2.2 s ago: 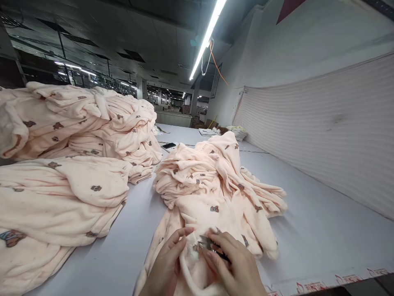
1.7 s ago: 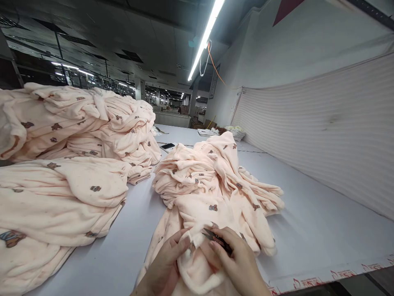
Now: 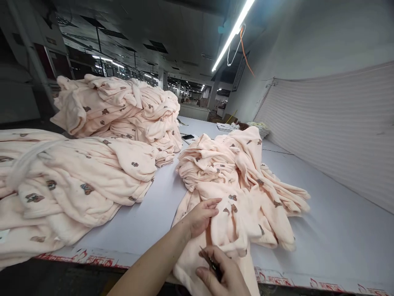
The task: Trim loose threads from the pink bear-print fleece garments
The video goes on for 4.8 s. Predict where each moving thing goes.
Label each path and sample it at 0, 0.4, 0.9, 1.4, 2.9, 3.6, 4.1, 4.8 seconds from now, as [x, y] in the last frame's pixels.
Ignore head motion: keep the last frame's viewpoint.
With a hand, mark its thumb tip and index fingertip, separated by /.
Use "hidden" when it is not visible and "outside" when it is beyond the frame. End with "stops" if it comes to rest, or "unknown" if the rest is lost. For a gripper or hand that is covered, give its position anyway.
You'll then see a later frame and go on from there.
black metal thread snips: [211, 263] [228, 214] [183, 268] [234, 221] [228, 226] [258, 231] [231, 196] [248, 205]
pink bear-print fleece garment: [222, 234] [214, 230] [210, 236] [209, 230] [212, 225] [232, 229] [212, 223] [224, 216]
left hand: [221, 212]/[222, 200] [214, 216]/[217, 205] [193, 200]/[194, 197] [205, 252]/[205, 234] [202, 216]/[206, 207] [231, 203]/[232, 192] [187, 209]/[184, 205] [212, 205]/[215, 198]
right hand: [203, 263]/[205, 259] [222, 212]/[223, 210] [187, 274]/[185, 265] [225, 222]/[222, 218] [225, 229]/[221, 223] [248, 230]/[245, 224] [226, 194]/[224, 190] [238, 203]/[240, 204]

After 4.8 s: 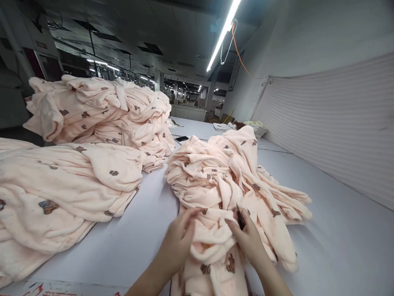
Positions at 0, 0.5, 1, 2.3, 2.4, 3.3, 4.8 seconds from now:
black metal thread snips: [240, 219] [239, 252] [224, 250] [227, 242] [231, 236] [225, 238] [215, 241]
pink bear-print fleece garment: [211, 235] [209, 241] [206, 237] [215, 239] [218, 243] [201, 250] [200, 246]
left hand: [195, 222]/[201, 212] [198, 253]/[195, 240] [202, 243]/[191, 230] [212, 226]/[225, 224] [215, 224]/[227, 223] [186, 257]/[187, 261] [189, 244]/[195, 236]
right hand: [229, 217]/[231, 217] [226, 245]/[225, 233] [221, 257]/[217, 240] [228, 243]/[223, 229] [232, 239]/[226, 229] [218, 238]/[213, 233] [216, 245]/[208, 233]

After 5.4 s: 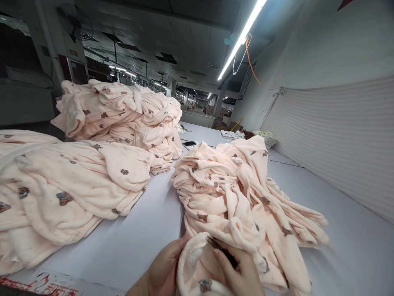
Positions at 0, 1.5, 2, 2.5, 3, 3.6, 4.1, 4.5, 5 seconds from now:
black metal thread snips: [222, 250] [224, 265] [251, 247] [213, 269] [208, 262] [209, 258] [210, 252] [218, 258] [211, 255]
pink bear-print fleece garment: [201, 261] [203, 287] [209, 264] [197, 269] [197, 271] stops
left hand: [194, 234]/[210, 238] [190, 237]/[186, 241] [180, 262]/[180, 249] [191, 253]/[193, 245] [193, 248]/[194, 240] [197, 249]/[198, 239] [198, 252]/[201, 246] [197, 245]/[199, 253] [199, 243]/[208, 245]
right hand: [213, 247]/[209, 238] [210, 259]/[207, 261] [241, 238]/[236, 231] [211, 273]/[203, 255] [207, 266]/[200, 254] [212, 263]/[205, 249] [210, 253]/[204, 245] [213, 255]/[209, 251] [213, 257]/[207, 243]

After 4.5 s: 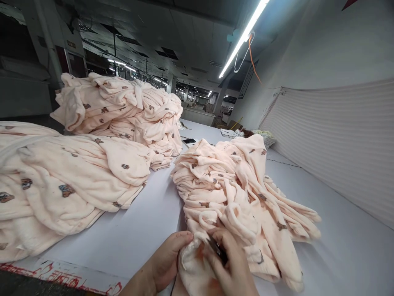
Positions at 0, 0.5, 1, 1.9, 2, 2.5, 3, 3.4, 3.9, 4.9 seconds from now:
black metal thread snips: [217, 248] [210, 246] [218, 244] [215, 255] [218, 264] [220, 282] [211, 266] [210, 266] [209, 260] [225, 261]
pink bear-print fleece garment: [196, 261] [196, 262] [198, 257] [199, 270] [196, 273] [200, 273] [199, 274] [199, 277] [201, 278] [209, 288]
left hand: [197, 236]/[199, 244] [199, 234]/[208, 236] [197, 231]/[206, 233] [185, 259]/[189, 260] [186, 257]/[188, 256] [192, 262]/[195, 260] [195, 259]/[196, 256] [196, 258]/[198, 253] [199, 262]/[201, 253] [203, 295]/[201, 294]
right hand: [212, 246]/[208, 242] [212, 247]/[206, 235] [211, 245]/[207, 237] [213, 260]/[203, 251] [217, 268]/[205, 259] [207, 275]/[205, 286] [218, 268]/[208, 253] [214, 272]/[204, 255] [214, 264]/[207, 252] [220, 262]/[214, 253]

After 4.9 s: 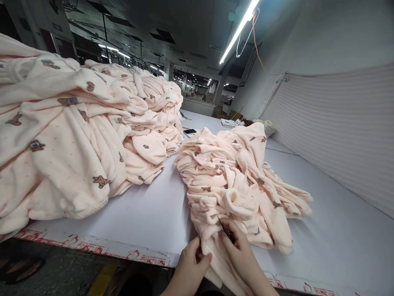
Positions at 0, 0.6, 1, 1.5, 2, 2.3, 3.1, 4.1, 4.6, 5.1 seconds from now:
black metal thread snips: [228, 231] [215, 249] [220, 240] [213, 242] [219, 225] [198, 218] [208, 212] [217, 230] [230, 234] [213, 245]
pink bear-print fleece garment: [214, 252] [205, 251] [205, 251] [201, 251] [207, 249] [201, 248] [208, 247] [208, 246] [218, 252] [219, 222]
left hand: [209, 258]/[207, 257] [198, 244]/[189, 249] [194, 245]/[184, 249] [192, 246]/[183, 247] [189, 246]/[196, 245] [171, 242]/[175, 244] [199, 234]/[203, 224] [201, 225]/[210, 223] [202, 210]/[217, 217] [202, 191]/[211, 199]
right hand: [223, 232]/[218, 226] [218, 254]/[211, 245] [216, 238]/[212, 244] [212, 244]/[208, 240] [220, 225]/[213, 222] [203, 221]/[195, 214] [212, 216]/[209, 212] [218, 228]/[213, 220] [230, 235]/[225, 231] [212, 248]/[206, 245]

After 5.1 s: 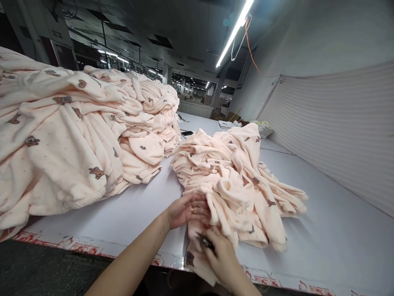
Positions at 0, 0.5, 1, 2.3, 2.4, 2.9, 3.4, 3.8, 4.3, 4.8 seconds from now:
black metal thread snips: [206, 242] [223, 214] [211, 230] [211, 221] [214, 221] [210, 223] [211, 221] [214, 227] [203, 239] [220, 218]
pink bear-print fleece garment: [212, 219] [209, 232] [202, 235] [201, 233] [201, 233] [202, 234] [203, 234] [206, 237] [213, 216] [204, 231]
left hand: [195, 189]/[204, 196] [207, 230]/[208, 223] [197, 228]/[201, 227] [195, 220]/[203, 215] [196, 218]/[204, 213] [201, 220]/[208, 210] [200, 219]/[208, 210] [201, 215]/[210, 208] [198, 206]/[203, 204] [194, 221]/[198, 221]
right hand: [205, 244]/[199, 241] [216, 214]/[211, 211] [215, 232]/[209, 224] [212, 222]/[208, 220] [211, 221]/[208, 219] [212, 224]/[208, 215] [214, 224]/[210, 217] [218, 226]/[214, 219] [200, 243]/[197, 243] [216, 219]/[210, 215]

